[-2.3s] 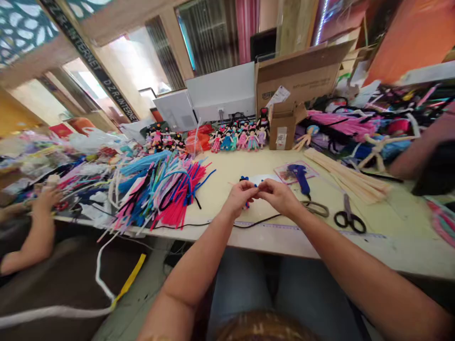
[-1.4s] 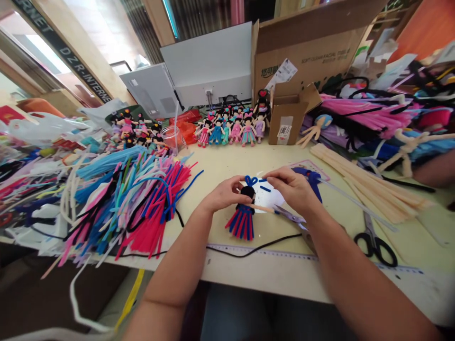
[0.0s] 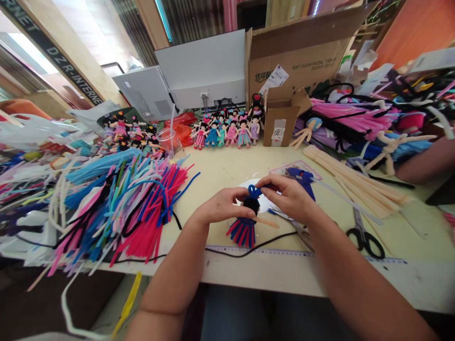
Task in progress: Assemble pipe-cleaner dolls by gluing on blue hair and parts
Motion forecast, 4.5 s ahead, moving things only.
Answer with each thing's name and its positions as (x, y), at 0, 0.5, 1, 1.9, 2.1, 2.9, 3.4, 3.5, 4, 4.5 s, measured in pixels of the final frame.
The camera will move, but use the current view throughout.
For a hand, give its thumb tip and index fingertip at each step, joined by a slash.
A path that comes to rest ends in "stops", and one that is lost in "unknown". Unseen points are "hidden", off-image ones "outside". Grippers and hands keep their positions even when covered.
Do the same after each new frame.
pipe-cleaner doll with blue and red skirt: (246, 220) (246, 219) (249, 219) (251, 216) (249, 217) (250, 271) (253, 285) (253, 285) (253, 292) (245, 280)
short blue pipe-cleaner piece: (257, 190) (256, 189) (258, 186) (259, 186) (261, 189) (269, 220) (277, 233) (277, 233) (278, 237) (275, 235)
left hand: (255, 214)/(257, 203) (259, 198)/(258, 203) (260, 193)/(258, 198) (262, 193)/(260, 198) (255, 190)/(254, 194) (268, 231)/(265, 234) (274, 241)/(267, 244) (274, 242)/(266, 246) (277, 247)/(267, 249) (270, 244)/(257, 244)
right hand: (263, 189)/(257, 190) (261, 192)/(257, 186) (261, 184)/(258, 177) (262, 183)/(260, 176) (271, 184)/(267, 177) (278, 223)/(269, 207) (290, 237)/(282, 237) (290, 238)/(281, 237) (291, 241)/(283, 241) (291, 236)/(285, 238)

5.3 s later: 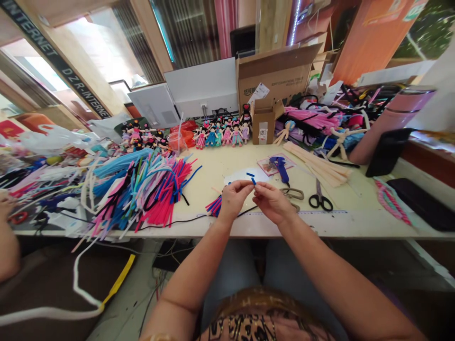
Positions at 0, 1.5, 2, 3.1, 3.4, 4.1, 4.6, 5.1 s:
large grey-handled scissors: (291, 194) (280, 197) (280, 194) (272, 216) (272, 217) (273, 219) (272, 219) (273, 215)
left hand: (254, 185)/(253, 184) (253, 189)/(252, 189) (244, 187)/(242, 187) (253, 183)/(254, 184) (253, 184)/(255, 186) (254, 187)/(254, 189) stops
right hand: (255, 185)/(257, 184) (280, 195)/(280, 194) (284, 199)/(282, 190) (265, 219)/(264, 211) (265, 220)/(264, 212) (263, 217)/(264, 215) (262, 216)/(264, 215) (262, 209)/(268, 213)

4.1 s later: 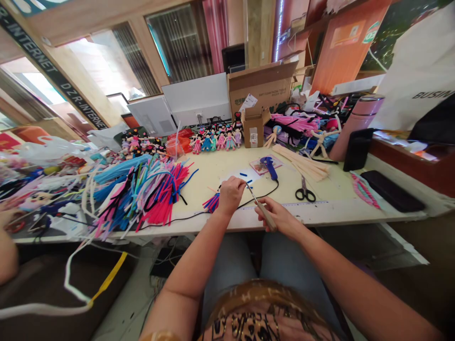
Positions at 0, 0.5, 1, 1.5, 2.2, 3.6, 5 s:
pipe-cleaner doll with blue and red skirt: (214, 200) (214, 200) (214, 200) (214, 200) (214, 200) (214, 200) (229, 166)
large grey-handled scissors: (262, 209) (262, 210) (263, 207) (260, 207) (258, 199) (316, 189) (316, 189)
left hand: (245, 183)/(246, 185) (244, 184)/(245, 186) (246, 187)/(246, 189) (240, 187)/(243, 189) (231, 186)/(233, 188) (206, 182)/(207, 183) (233, 174)/(233, 173)
right hand: (253, 207)/(255, 207) (252, 207)/(255, 207) (253, 202)/(259, 206) (249, 203)/(255, 206) (256, 205)/(260, 203) (268, 181)/(265, 181) (247, 177)/(245, 175)

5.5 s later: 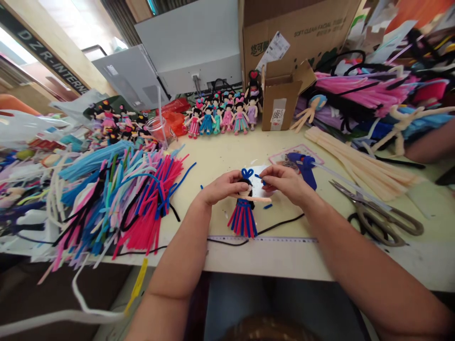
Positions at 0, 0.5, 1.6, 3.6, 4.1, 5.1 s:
left hand: (249, 187)/(247, 184) (248, 185)/(242, 170) (250, 181)/(248, 183) (227, 168)/(229, 173) (228, 168)/(229, 172) (236, 178)/(236, 180)
right hand: (261, 180)/(261, 177) (259, 176)/(262, 174) (275, 200)/(273, 203) (277, 59)/(278, 62) (277, 71)/(277, 67) (277, 191)/(280, 197)

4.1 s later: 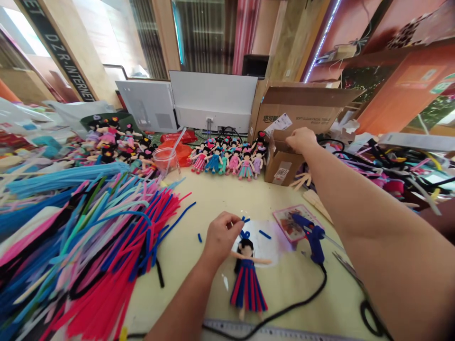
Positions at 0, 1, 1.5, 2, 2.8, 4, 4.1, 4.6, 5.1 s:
pipe-cleaner doll with blue and red skirt: (247, 275) (247, 275) (247, 275) (249, 270) (247, 269) (257, 270) stops
blue hot glue gun: (312, 234) (312, 234) hidden hidden (304, 229) (319, 245) stops
left hand: (241, 222)/(241, 226) (246, 233)/(245, 235) (239, 228)/(237, 230) (246, 248)/(245, 250) (232, 226)/(227, 232) (266, 262)/(261, 244) (265, 261)/(263, 244) (264, 260)/(264, 247) (266, 263)/(265, 249)
right hand: (290, 141)/(289, 137) (289, 258)/(291, 266) unknown

